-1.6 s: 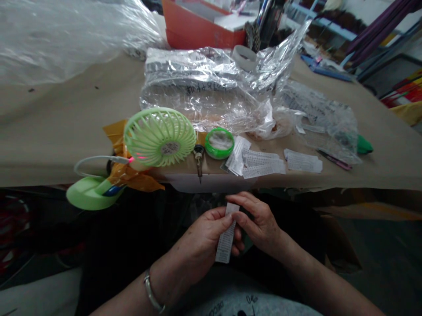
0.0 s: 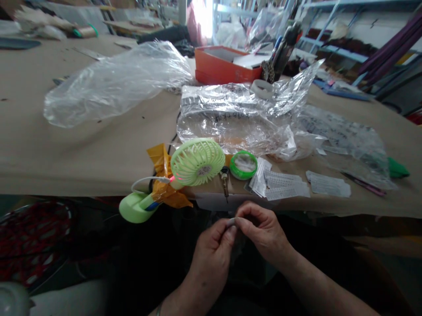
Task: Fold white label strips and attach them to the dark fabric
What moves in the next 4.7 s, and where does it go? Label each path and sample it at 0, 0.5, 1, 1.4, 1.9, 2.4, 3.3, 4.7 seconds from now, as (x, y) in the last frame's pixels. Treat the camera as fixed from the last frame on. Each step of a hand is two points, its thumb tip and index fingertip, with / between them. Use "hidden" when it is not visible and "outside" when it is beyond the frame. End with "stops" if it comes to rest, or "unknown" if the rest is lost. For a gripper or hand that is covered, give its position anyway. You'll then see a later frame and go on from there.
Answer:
white label strips: (231, 224) (228, 213) (228, 210) (229, 211) hidden hidden hidden hidden
white label strips: hidden hidden hidden hidden hidden hidden (260, 183) (258, 232)
left hand: (239, 228)/(244, 234) (227, 211)/(233, 215) (225, 209)/(230, 213) (224, 212)/(231, 218) (229, 225)/(229, 221) (245, 226)/(248, 229) (247, 235)/(251, 239) (268, 217)/(268, 220)
right hand: (237, 220)/(239, 225) (233, 209)/(232, 213) (232, 206)/(231, 209) (232, 212)/(232, 212) (279, 200)/(274, 192) (284, 193)/(279, 191) (266, 195)/(260, 194) (288, 195)/(283, 189)

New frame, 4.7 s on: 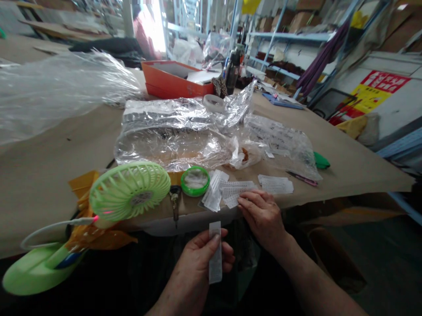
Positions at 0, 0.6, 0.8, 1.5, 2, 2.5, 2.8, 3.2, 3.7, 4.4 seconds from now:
white label strips: (215, 253) (219, 255) (218, 260) (220, 263) (221, 264) (211, 267) (208, 271) (209, 274) (207, 275) (202, 277)
left hand: (223, 233)/(226, 235) (228, 235)/(233, 237) (229, 238)/(235, 238) unknown
right hand: (241, 204)/(237, 200) (229, 252)/(225, 254) (223, 268)/(222, 269) (276, 202)/(272, 190) (249, 234)/(241, 235) (218, 267)/(208, 271) (218, 289)/(211, 271) (221, 248)/(213, 232) (218, 250)/(209, 232) (208, 245)/(211, 249)

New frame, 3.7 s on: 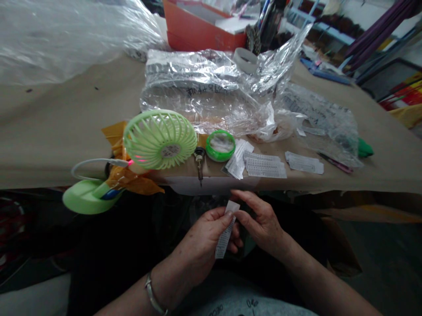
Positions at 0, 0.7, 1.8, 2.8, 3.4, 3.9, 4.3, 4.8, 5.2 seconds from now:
white label strips: (226, 230) (222, 231) (199, 196) hidden hidden hidden hidden hidden hidden
white label strips: hidden hidden hidden hidden (241, 171) (231, 206) (235, 214) (240, 215) (238, 218)
left hand: (238, 212)/(241, 218) (232, 210)/(235, 223) (195, 196)/(202, 198) (200, 203)/(204, 197) (226, 200)/(232, 206) (241, 193)/(242, 194) (245, 199)/(248, 204) (248, 197)/(253, 203) (250, 205)/(251, 208)
right hand: (238, 212)/(230, 195) (229, 206)/(230, 210) (206, 193)/(206, 198) (234, 193)/(230, 190) (247, 183)/(239, 183) (258, 193)/(252, 183) (268, 178)/(260, 177) (248, 224)/(243, 226) (275, 199)/(269, 190)

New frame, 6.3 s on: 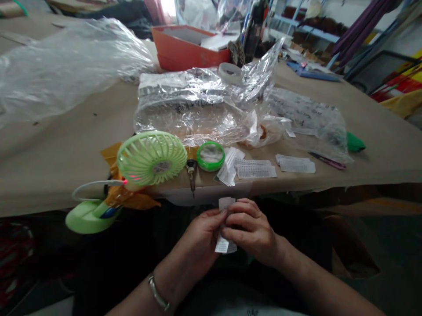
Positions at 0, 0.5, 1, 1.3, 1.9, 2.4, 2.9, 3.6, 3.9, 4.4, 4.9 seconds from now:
white label strips: (226, 226) (223, 228) (224, 237) (222, 237) (219, 239) (212, 235) (199, 218) (195, 207) (195, 204) (195, 214) hidden
left hand: (235, 213)/(236, 212) (231, 214)/(234, 215) (234, 221)/(238, 232) (231, 221)/(238, 232) (230, 224)/(234, 239) (222, 220)/(226, 231) (208, 221)/(213, 233) (190, 206)/(197, 209) (190, 204)/(197, 207) (191, 213)/(198, 218) (190, 216)/(194, 210)
right hand: (228, 230)/(223, 236) (230, 237)/(223, 235) (229, 221)/(220, 207) (231, 223)/(222, 205) (227, 224)/(219, 205) (224, 215)/(221, 207) (204, 212)/(207, 216) (198, 202)/(199, 207) (199, 200)/(199, 205) (204, 209)/(205, 211) (222, 166)/(219, 162)

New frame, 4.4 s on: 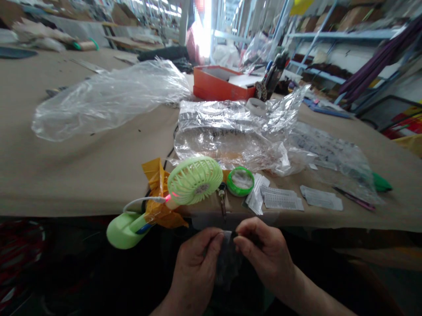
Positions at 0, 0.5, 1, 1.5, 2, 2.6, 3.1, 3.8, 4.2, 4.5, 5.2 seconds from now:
white label strips: hidden (256, 201) (256, 202) (262, 225) (259, 247) (264, 251) (269, 255) (268, 262) (257, 256) (256, 259) (265, 280)
left hand: (223, 236)/(229, 243) (216, 239)/(218, 233) (234, 248)/(237, 249) (259, 221)/(269, 228) (268, 230)/(267, 233) (273, 236)/(279, 239) (276, 242)/(280, 244) (276, 246)/(279, 255) (269, 246)/(269, 247) (265, 242)/(267, 249) (270, 259)/(280, 276)
right hand: (238, 235)/(239, 237) (257, 192)/(254, 188) (265, 214)/(257, 210) (271, 242)/(263, 245) (284, 213)/(279, 204) (271, 260)/(266, 265) (283, 262)/(276, 257) (331, 222)/(325, 219) (263, 271)/(257, 277) (261, 275)/(258, 282) (280, 272)/(255, 241)

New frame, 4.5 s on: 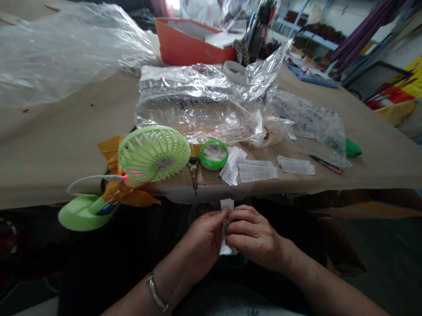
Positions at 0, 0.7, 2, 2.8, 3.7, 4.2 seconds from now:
white label strips: (227, 227) (233, 243) (224, 242) (203, 217) (196, 202) (196, 212)
left hand: (235, 211)/(237, 218) (239, 225)/(247, 239) (231, 223)/(238, 233) (212, 223)/(217, 231) (192, 203)/(198, 207) (193, 211)/(197, 215)
right hand: (232, 240)/(229, 246) (246, 235)/(227, 212) (230, 223)/(223, 212) (209, 212)/(212, 217) (200, 199)/(201, 204) (214, 207)/(214, 206)

